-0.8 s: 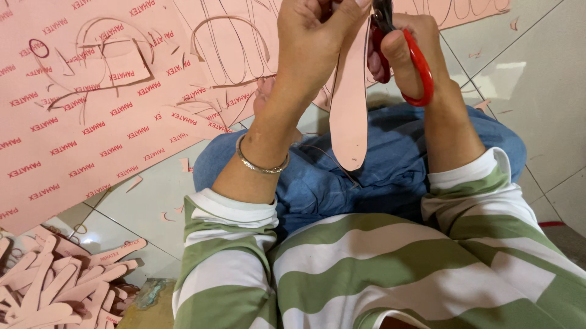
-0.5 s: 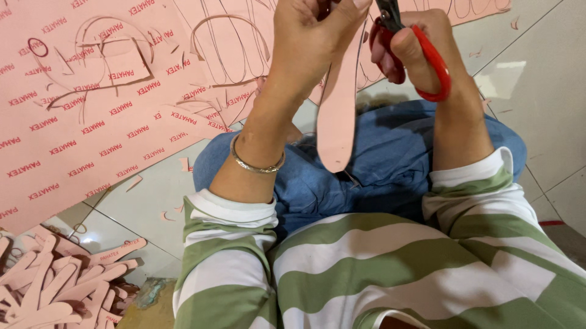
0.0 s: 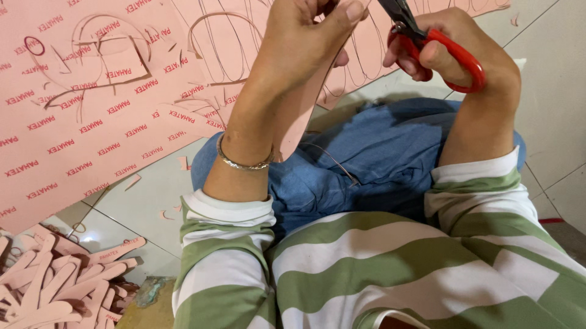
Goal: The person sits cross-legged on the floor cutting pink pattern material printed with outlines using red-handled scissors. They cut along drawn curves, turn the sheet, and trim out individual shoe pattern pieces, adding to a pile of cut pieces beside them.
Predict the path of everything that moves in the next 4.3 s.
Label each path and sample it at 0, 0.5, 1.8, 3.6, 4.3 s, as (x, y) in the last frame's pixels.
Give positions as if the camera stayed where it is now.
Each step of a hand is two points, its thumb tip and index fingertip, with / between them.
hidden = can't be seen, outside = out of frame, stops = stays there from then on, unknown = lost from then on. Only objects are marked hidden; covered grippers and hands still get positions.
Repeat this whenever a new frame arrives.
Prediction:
red-handled scissors: (421, 41) (415, 43) (447, 3) outside outside
long pink pattern piece: (309, 91) (304, 91) (159, 36) hidden hidden
pink sheet with drawn outlines: (364, 53) (364, 53) (364, 53) outside outside
left hand: (360, 5)/(351, 20) (356, 7)/(351, 11) outside outside outside
right hand: (436, 61)/(398, 63) (431, 62)/(391, 62) outside outside outside

